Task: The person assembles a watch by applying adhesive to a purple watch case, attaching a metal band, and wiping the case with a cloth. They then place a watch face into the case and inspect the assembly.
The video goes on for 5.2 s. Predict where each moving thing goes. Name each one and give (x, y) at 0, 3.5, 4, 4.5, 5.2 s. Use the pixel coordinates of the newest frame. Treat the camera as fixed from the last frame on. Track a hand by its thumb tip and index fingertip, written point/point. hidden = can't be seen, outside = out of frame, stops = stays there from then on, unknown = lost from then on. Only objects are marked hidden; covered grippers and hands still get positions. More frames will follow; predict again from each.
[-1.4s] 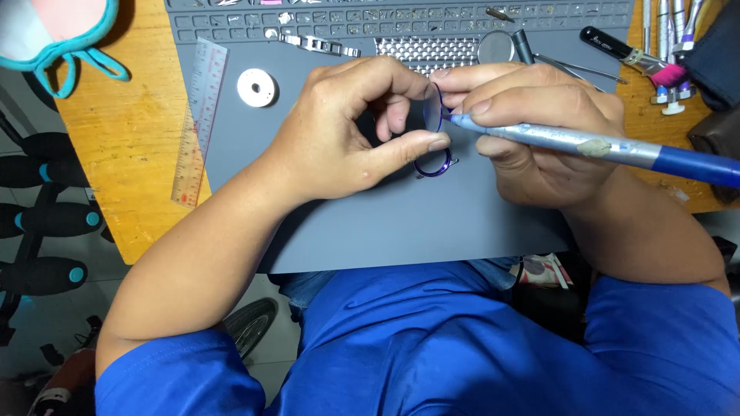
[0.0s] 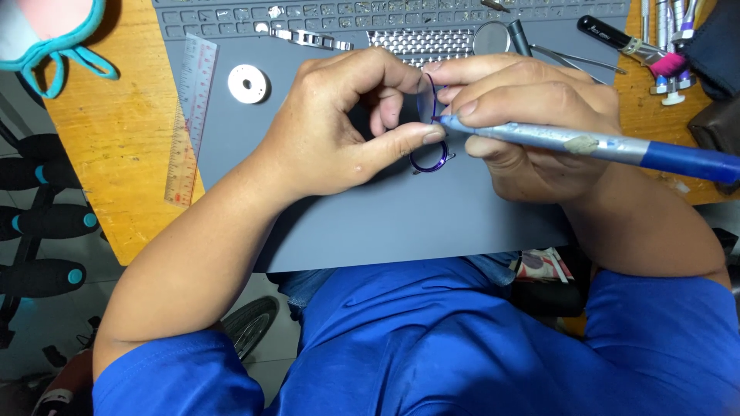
blue and silver marker pen: (595, 147) hidden (535, 141) (492, 130) (608, 128)
round clear watch crystal: (427, 99) (379, 116) (418, 105) (430, 115) (418, 90)
left hand: (441, 134)/(416, 98) (406, 142)/(386, 100) (422, 136)/(420, 82) (433, 149)/(430, 102) (430, 130)/(425, 66)

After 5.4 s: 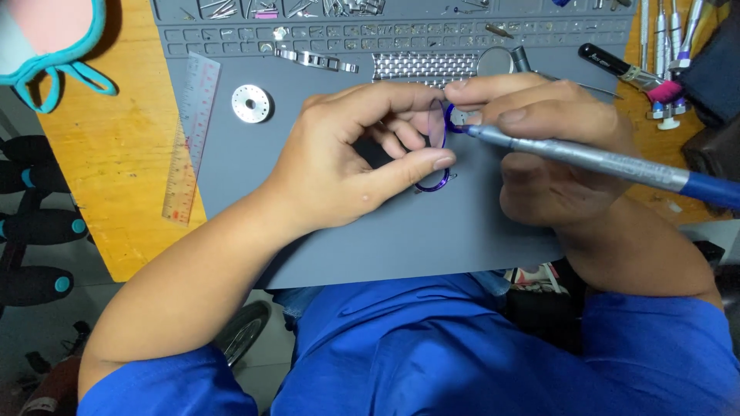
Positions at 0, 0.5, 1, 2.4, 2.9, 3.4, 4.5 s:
blue and silver marker pen: (607, 163) (598, 179) (601, 179) (602, 187) (500, 151) (583, 179) (600, 194)
round clear watch crystal: (437, 124) (437, 122) (438, 125) (440, 125) (446, 137) (437, 131) (445, 135)
left hand: (447, 161)/(443, 104) (448, 157)/(445, 107) (449, 160)/(446, 107) (451, 160)/(445, 114) (452, 175)/(442, 137) (452, 169)/(443, 121) (456, 168)/(446, 132)
right hand: (520, 161)/(517, 123) (496, 168)/(490, 136) (500, 171)/(489, 139) (496, 177)/(489, 146) (432, 162)/(476, 124) (510, 165)/(522, 130) (509, 182)/(498, 147)

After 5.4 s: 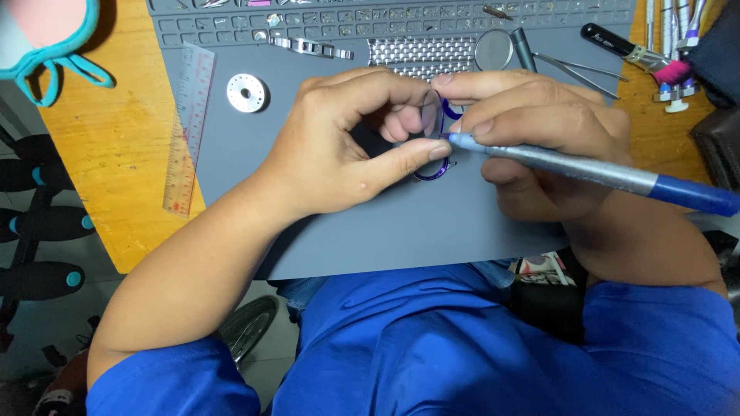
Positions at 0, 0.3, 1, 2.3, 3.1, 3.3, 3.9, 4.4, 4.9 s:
blue and silver marker pen: (592, 170) (591, 169) (598, 156) (494, 133) (545, 86) (538, 87) (534, 108) stops
round clear watch crystal: (432, 114) (433, 113) (434, 113) (437, 124) (387, 73) (385, 68) hidden hidden hidden
purple watch case: (430, 163) (430, 163) (430, 163) (430, 163) (430, 163) (430, 163) (428, 167) (436, 105) (436, 98)
left hand: (446, 151)/(434, 108) (447, 151)/(434, 110) (446, 149)/(430, 115) (416, 126)/(445, 117) (402, 79)/(402, 67) (398, 74)/(394, 60) (375, 49)/(381, 56) (398, 63)/(426, 60) (407, 91)/(424, 44)
right hand: (492, 163)/(484, 129) (494, 166)/(485, 128) (506, 155)/(497, 114) (437, 144)/(465, 104) (569, 82)/(505, 56) (563, 88)/(509, 98) (443, 184)/(419, 152) (433, 107)/(449, 68) (429, 106)/(436, 73)

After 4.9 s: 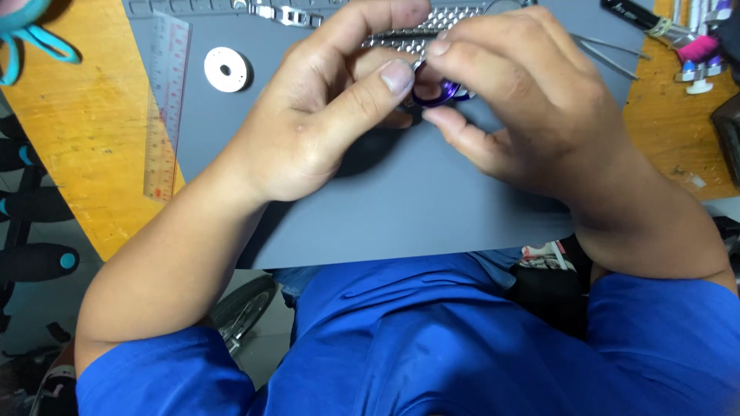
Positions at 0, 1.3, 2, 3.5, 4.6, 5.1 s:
round clear watch crystal: hidden (466, 107) (445, 85) (385, 40) hidden hidden
purple watch case: (435, 83) (460, 126) (439, 85) (381, 40) (368, 192) (366, 198)
left hand: (401, 77)/(422, 21) (423, 115)/(453, 100) (418, 101)/(433, 21) (361, 37)/outside (380, 217)/(377, 228) (410, 237)/(377, 224)
right hand: (427, 92)/(435, 56) (503, 127)/(498, 105) (466, 108)/(473, 49) outside (635, 14)/(643, 15) unknown

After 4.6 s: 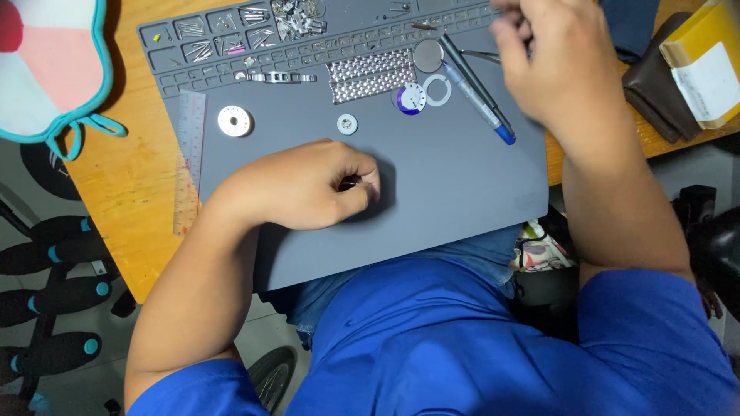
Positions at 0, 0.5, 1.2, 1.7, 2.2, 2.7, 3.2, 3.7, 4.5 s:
blue and silver marker pen: (478, 102) (478, 102) (478, 102) (478, 102) (478, 102) (490, 130) (505, 140) (518, 148) (518, 148)
round clear watch crystal: hidden hidden hidden hidden hidden hidden hidden (379, 117) (370, 91)
purple watch case: (350, 183) (349, 185) (345, 182) (346, 180) (347, 181) (347, 180) (352, 180) (379, 118) (370, 92)
blue marker cap: hidden hidden (430, 41) (439, 59) (441, 60) (462, 90) (479, 115) (484, 119) (484, 119)
dark navy cleaning cloth: (630, 25) (630, 25) (630, 25) (630, 25) (630, 25) (630, 25) (630, 25) (630, 25) outside
left hand: (361, 194)/(362, 207) (386, 201)/(361, 203) (387, 198)/(352, 201) (389, 195)/(353, 200) (388, 194)/(354, 199) (388, 193)/(355, 197) (394, 193)/(363, 199) (364, 111)/(383, 87) (345, 100)/(354, 63)

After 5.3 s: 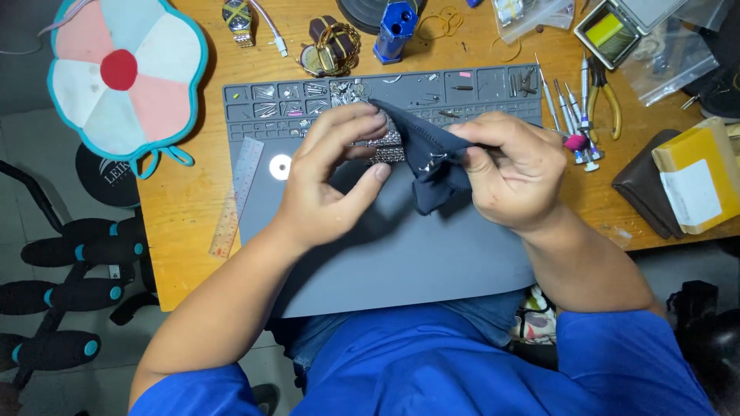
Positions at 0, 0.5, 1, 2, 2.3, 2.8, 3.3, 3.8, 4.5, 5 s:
purple watch case: (432, 161) (432, 177) (400, 170) (403, 163) (398, 161) (401, 175) (390, 174) (377, 173) hidden hidden
dark navy cleaning cloth: (430, 159) (413, 175) (415, 173) (419, 175) (413, 176) (408, 183) (407, 216) (394, 175) (391, 187) (408, 193)
left hand: (383, 166)/(380, 120) (391, 200)/(405, 190) (401, 175)/(399, 175) (386, 168)/(399, 180) (390, 176)/(390, 176) (393, 177)/(390, 189) (405, 206)/(395, 222) (384, 179)/(361, 190) (383, 166)/(387, 157) (396, 178)/(401, 167)
right hand: (462, 138)/(453, 131) (454, 140)/(439, 138) (424, 165)/(416, 161) (427, 156)/(422, 163) (403, 176)/(418, 152) (415, 164)/(410, 161) (411, 201)/(424, 195) (462, 179)/(465, 129) (464, 185)/(464, 148) (638, 192)/(703, 134)

